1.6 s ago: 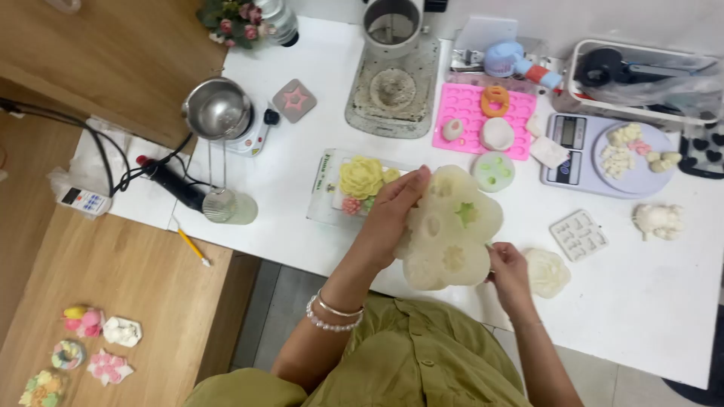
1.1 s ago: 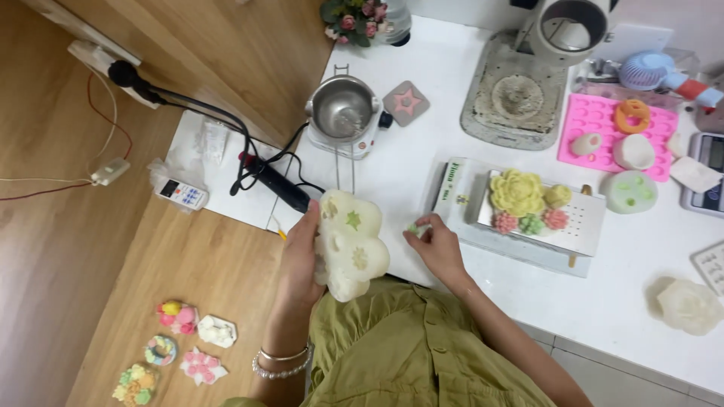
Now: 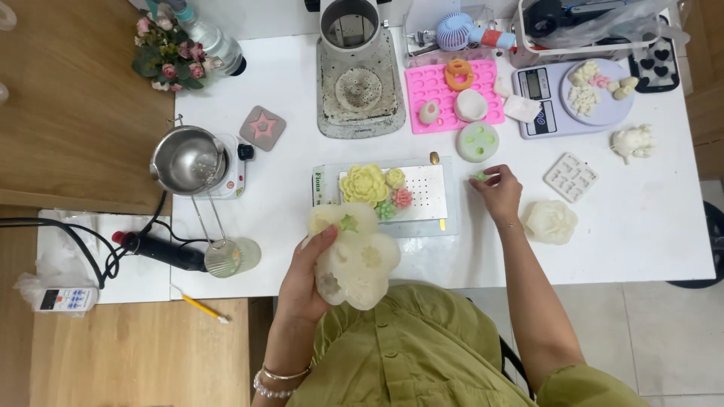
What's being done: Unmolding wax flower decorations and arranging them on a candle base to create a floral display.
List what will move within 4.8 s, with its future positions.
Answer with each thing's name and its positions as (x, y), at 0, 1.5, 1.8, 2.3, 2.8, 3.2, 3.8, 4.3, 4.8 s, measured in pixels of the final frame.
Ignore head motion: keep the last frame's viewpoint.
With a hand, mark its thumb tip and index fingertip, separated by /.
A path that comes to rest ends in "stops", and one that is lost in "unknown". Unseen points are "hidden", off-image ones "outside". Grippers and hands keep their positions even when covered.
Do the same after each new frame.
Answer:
flower-shaped translucent silicone mold: (353, 256) (411, 292) (503, 264) (495, 219) stops
round translucent silicone mold: (477, 141) (477, 141) (477, 141) (477, 141) (477, 141) (493, 145) (652, 257) (628, 322) (657, 332)
left hand: (331, 229)/(348, 220) (424, 275)/(414, 251) (485, 260)/(464, 248) (445, 205)/(448, 192) (453, 238)/(456, 229) (465, 252)/(469, 241) (524, 251)/(498, 200) (533, 289)/(521, 278) (527, 253)/(529, 266)
right hand: (471, 181)/(488, 174) (451, 269)/(438, 268) (522, 261)/(510, 254) (497, 213)/(514, 219) (491, 167)/(504, 157) (463, 147)/(491, 143) (541, 246)/(553, 228) (538, 288)/(528, 274) (569, 274)/(551, 258)

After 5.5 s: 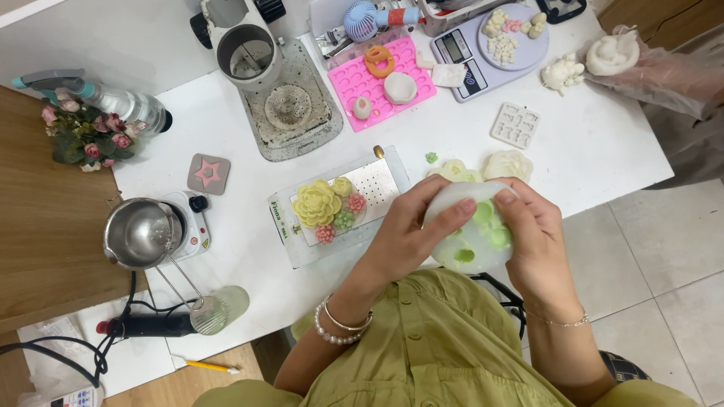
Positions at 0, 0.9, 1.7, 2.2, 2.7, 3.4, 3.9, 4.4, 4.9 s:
round translucent silicone mold: (472, 227) (468, 229) (427, 210) (390, 220) (273, 265) (284, 260) (285, 262) stops
green wax succulent bud: (483, 213) (470, 212) (412, 207) (409, 190) (373, 184) (343, 198) (345, 198) (334, 198) (333, 197)
left hand: (468, 208)/(466, 212) (445, 189)/(470, 190) (408, 180)/(432, 190) (362, 199)/(385, 199) (240, 257)/(266, 254) (266, 244)/(268, 253) stops
right hand: (506, 194)/(480, 194) (492, 197)/(471, 197) (443, 193)/(438, 171) (411, 197)/(420, 167) (383, 195)/(387, 170) (350, 207)/(358, 189) (352, 204)/(358, 190) (344, 203)/(348, 186) (349, 201)/(349, 186)

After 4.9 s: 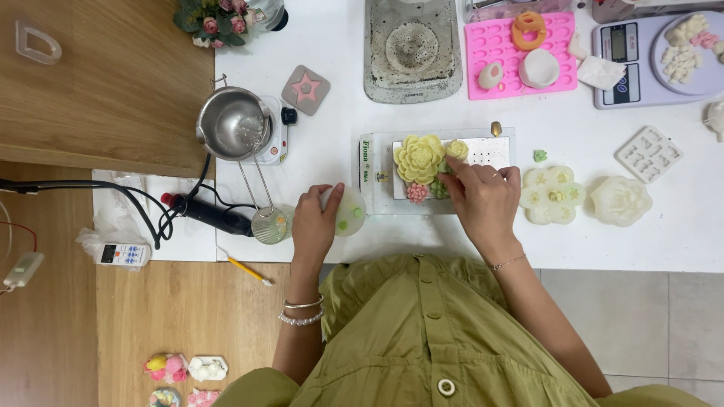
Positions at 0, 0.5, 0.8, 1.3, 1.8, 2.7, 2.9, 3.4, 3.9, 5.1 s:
round translucent silicone mold: (344, 211) (368, 196) (487, 164) (488, 183) (491, 200) (484, 205) (480, 209) (467, 226) (454, 234) (354, 243)
round green wax succulent: hidden hidden hidden (508, 169) (506, 187) (502, 181) (496, 184) (483, 205) (470, 215) (430, 184)
green wax succulent rosette: hidden hidden hidden (509, 208) (515, 223) (511, 221) (508, 225) (481, 242) (468, 249) (367, 249)
oval green wax succulent: hidden hidden hidden (464, 209) (469, 226) (470, 232) (469, 237) (448, 242) (440, 243) (343, 253)
left hand: (339, 186)/(329, 192) (329, 165)/(365, 173) (461, 156)/(448, 141) (491, 172)/(480, 159) (489, 179)/(486, 168) (465, 165)/(490, 170) (464, 167)/(484, 172) (470, 183)/(454, 204) (460, 198)/(435, 220) (352, 207)/(342, 238)
right hand: (442, 175)/(449, 159) (523, 175)/(532, 147) (491, 193)/(495, 151) (525, 174)/(512, 159) (529, 187)/(518, 177) (533, 183)/(504, 178) (520, 182)/(554, 129) (490, 223)/(481, 190) (481, 220)/(468, 199) (427, 194)/(436, 173)

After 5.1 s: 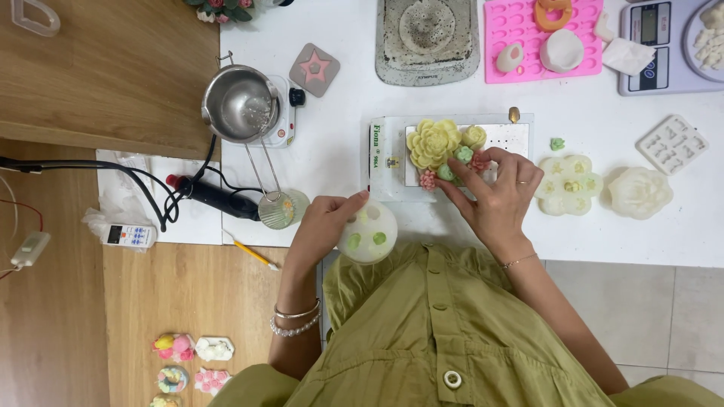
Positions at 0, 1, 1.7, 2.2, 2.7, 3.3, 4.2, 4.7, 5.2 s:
round translucent silicone mold: (365, 231) (431, 190) (492, 175) (514, 185) (514, 184) (555, 207) (388, 224) (362, 226) (370, 227)
green wax succulent rosette: (379, 237) (452, 198) (513, 164) (537, 167) (543, 167) (569, 187) (554, 165) (475, 177) (473, 174)
oval green wax succulent: (354, 241) (423, 216) (512, 201) (542, 208) (536, 206) (464, 219) (384, 233) (366, 234) (374, 235)
left hand: (364, 194)/(353, 225) (404, 160)/(417, 170) (511, 159)/(494, 149) (496, 145)/(522, 147) (510, 135)/(517, 132) (563, 153)/(557, 154) (384, 184)/(384, 188) (358, 189)/(360, 197) (369, 190)/(370, 197)
right hand: (442, 182)/(454, 160) (461, 216)/(449, 187) (531, 169)/(529, 147) (570, 163)/(535, 151) (568, 160)/(534, 149) (568, 205)/(574, 169) (573, 166)/(564, 155) (490, 177)/(485, 170) (486, 178)/(487, 168)

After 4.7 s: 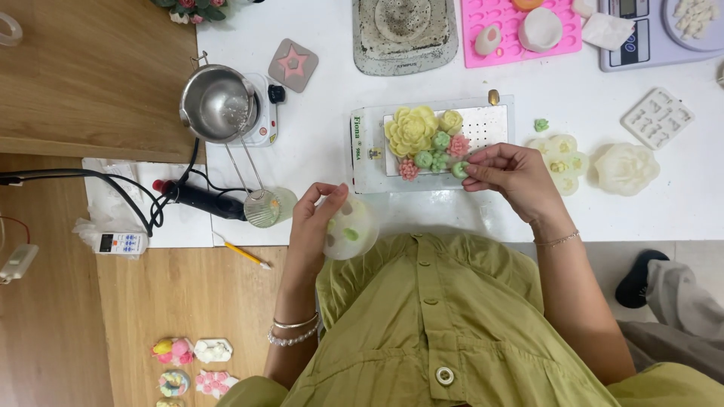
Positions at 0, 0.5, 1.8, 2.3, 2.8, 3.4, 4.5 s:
round translucent silicone mold: (346, 226) (355, 227) (376, 222) (373, 222) (405, 182) (480, 174) (545, 202)
green wax succulent rosette: (460, 170) (459, 166) (455, 163) (458, 168) (482, 156) stops
oval green wax succulent: (351, 234) (358, 234) (381, 229) (378, 229) (415, 188) (490, 161) (571, 185)
left hand: (340, 189)/(343, 197) (351, 189)/(354, 197) (375, 185)/(374, 194) (371, 186)/(371, 194) (375, 141)/(388, 140) (487, 165)/(474, 151) (552, 167)/(554, 178)
right hand: (475, 169)/(470, 162) (471, 170)/(472, 160) (465, 167)/(470, 158) (459, 178)/(469, 172) (487, 146)/(491, 136) (500, 178)/(507, 139) (580, 188)/(592, 153)

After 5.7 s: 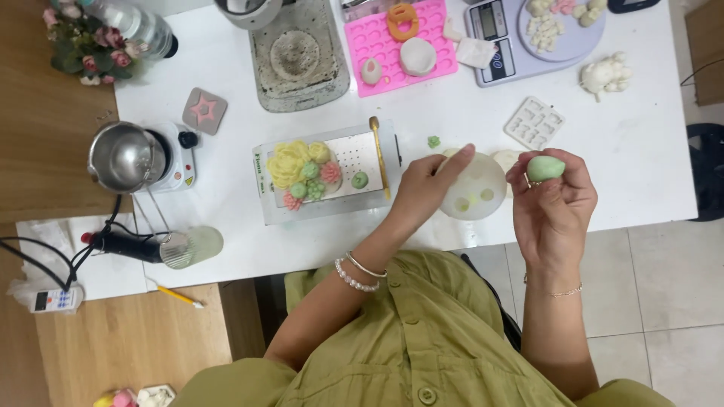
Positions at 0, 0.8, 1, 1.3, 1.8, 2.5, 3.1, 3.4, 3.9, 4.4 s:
round translucent silicone mold: (472, 185) (466, 111) (462, 105) stops
green wax succulent rosette: (360, 180) (360, 180) (360, 180) (360, 180) (360, 180) (358, 189) (343, 192) (336, 194) (330, 190) (330, 188)
oval green wax succulent: (545, 168) (546, 159) (515, 162) (443, 148) (412, 117) (385, 128) stops
left hand: (469, 151)/(460, 184) (462, 112)/(436, 109) (479, 129)/(470, 129) (344, 227)/(355, 207) (239, 240)/(224, 216) (326, 197)/(320, 174) (330, 182)/(321, 182) (332, 177)/(333, 177) (281, 211)/(278, 193) (296, 218)/(278, 187)
right hand: (548, 180)/(546, 161) (537, 173)/(547, 149) (508, 171)/(518, 154) (440, 157)/(449, 143) (415, 132)/(418, 115) (353, 199)/(357, 180) (333, 201)/(352, 196) (329, 203)/(346, 190) (331, 190)/(345, 192) (347, 172)/(345, 189)

